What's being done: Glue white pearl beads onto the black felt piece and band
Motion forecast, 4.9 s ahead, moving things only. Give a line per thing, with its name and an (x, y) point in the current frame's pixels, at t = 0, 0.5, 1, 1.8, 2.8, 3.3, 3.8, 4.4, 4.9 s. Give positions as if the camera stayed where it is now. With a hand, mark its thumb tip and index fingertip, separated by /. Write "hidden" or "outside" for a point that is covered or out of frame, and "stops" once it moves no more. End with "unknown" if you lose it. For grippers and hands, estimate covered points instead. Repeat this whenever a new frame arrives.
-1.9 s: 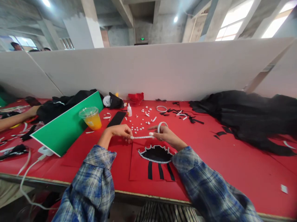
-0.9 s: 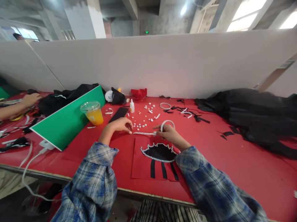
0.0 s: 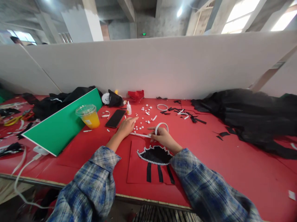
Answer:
thin white tape roll: (162, 129) (161, 129) (162, 129) (164, 126) (170, 125) (166, 130) (157, 136) (158, 128) (157, 129)
white adhesive tape strip: (141, 135) (141, 136) (141, 136) (167, 119) (150, 127) (154, 129) (149, 130) (150, 125) (147, 125)
left hand: (135, 122)/(139, 117) (127, 120)/(131, 115) (129, 125)/(135, 122) (130, 120)/(132, 116) (151, 130)/(153, 126) (147, 124)/(146, 125) (146, 126)/(147, 128) (148, 125)/(150, 124) (149, 125)/(151, 125)
right hand: (150, 135)/(148, 130) (151, 137)/(147, 133) (151, 135)/(148, 132) (166, 121)/(163, 119) (157, 128)/(154, 125) (157, 126)/(155, 134) (150, 134)/(150, 149) (152, 125)/(155, 137) (152, 127)/(152, 133)

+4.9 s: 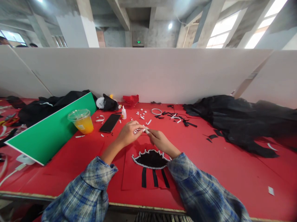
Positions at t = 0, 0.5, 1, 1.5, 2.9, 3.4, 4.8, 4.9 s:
right hand: (147, 131)/(147, 138) (149, 130)/(153, 137) (150, 130)/(152, 137) (150, 131)/(154, 137) (150, 130)/(155, 137) (149, 130)/(149, 135) stops

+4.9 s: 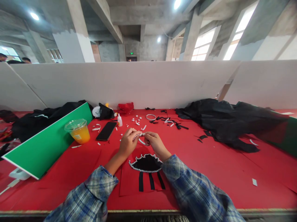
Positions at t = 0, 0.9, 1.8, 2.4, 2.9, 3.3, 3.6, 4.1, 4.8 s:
thin white tape roll: (144, 139) (162, 130) (159, 132) (167, 138) (164, 138) stops
white adhesive tape strip: (139, 134) (161, 124) (158, 129) (156, 131) (154, 132) (153, 134) (150, 135) (146, 138) (146, 135)
left hand: (139, 134)/(142, 133) (123, 128)/(125, 124) (114, 129)/(100, 122) (114, 129)/(101, 123) (97, 126)/(95, 124) (102, 129)/(102, 126) (126, 127)/(127, 125) (115, 127)/(102, 124) (115, 133)/(107, 129)
right hand: (144, 134)/(143, 139) (162, 124)/(158, 128) (156, 132)/(154, 133) (157, 138)/(153, 138) (156, 137)/(155, 140) (154, 133)/(152, 135) (149, 134)/(149, 124) (151, 137)/(147, 137) (148, 133)/(146, 136)

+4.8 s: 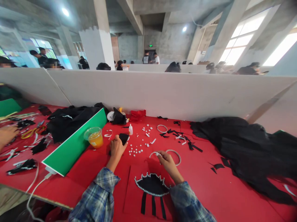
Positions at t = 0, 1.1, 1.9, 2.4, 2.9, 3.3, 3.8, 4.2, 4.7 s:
white adhesive tape strip: (155, 154) (165, 135) (167, 137) (169, 129) (166, 131) (165, 132) (163, 136) (161, 139) (161, 136)
left hand: (126, 142)/(118, 137) (136, 135)/(130, 128) (168, 136)/(171, 132) (165, 131)/(168, 128) (162, 131)/(168, 128) stops
right hand: (156, 153)/(154, 153) (168, 133)/(167, 132) (168, 134)/(168, 135) (175, 126)/(170, 131) (170, 131)/(167, 133) (167, 132)/(164, 132) (166, 133)/(161, 132) stops

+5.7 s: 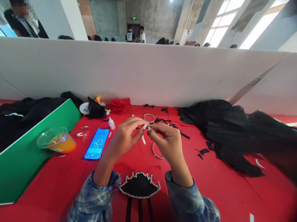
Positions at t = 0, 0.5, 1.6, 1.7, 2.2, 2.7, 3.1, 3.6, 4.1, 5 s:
white adhesive tape strip: (144, 136) (142, 131) (146, 126) (146, 125) (145, 133) (145, 133) (145, 140) (146, 139) (144, 139) (148, 132)
left hand: (145, 127)/(148, 126) (144, 127)/(149, 125) (147, 126)/(150, 125) (147, 125)/(150, 124) (142, 128)/(149, 123) (144, 130)/(148, 131) (144, 129)/(146, 128) (142, 134)/(149, 132) (141, 128)/(145, 128) (145, 126)/(147, 127)
right hand: (151, 129)/(145, 130) (149, 130)/(144, 130) (149, 128)/(145, 131) (149, 128)/(145, 131) (150, 131)/(146, 135) (148, 132)/(147, 140) (149, 132)/(145, 136) (150, 136)/(148, 140) (148, 130)/(145, 133) (151, 130)/(150, 135)

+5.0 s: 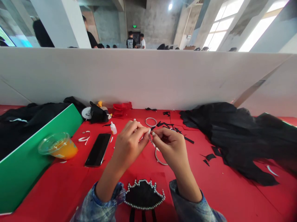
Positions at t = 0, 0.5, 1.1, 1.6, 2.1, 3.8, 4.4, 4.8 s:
white adhesive tape strip: (151, 138) (149, 139) (156, 144) (152, 140) (158, 141) (103, 171) (119, 205) hidden
left hand: (148, 132)/(150, 132) (148, 132)/(154, 129) (152, 135)/(155, 132) (148, 130)/(152, 127) (148, 138)/(161, 135) (105, 162)/(108, 162) (121, 208)/(121, 198) outside/(122, 215)
right hand: (154, 135)/(154, 141) (154, 133)/(150, 136) (158, 135)/(162, 142) (155, 131)/(154, 134) (157, 141)/(152, 147) (193, 153)/(192, 142) (198, 150)/(208, 141) (198, 147)/(214, 135)

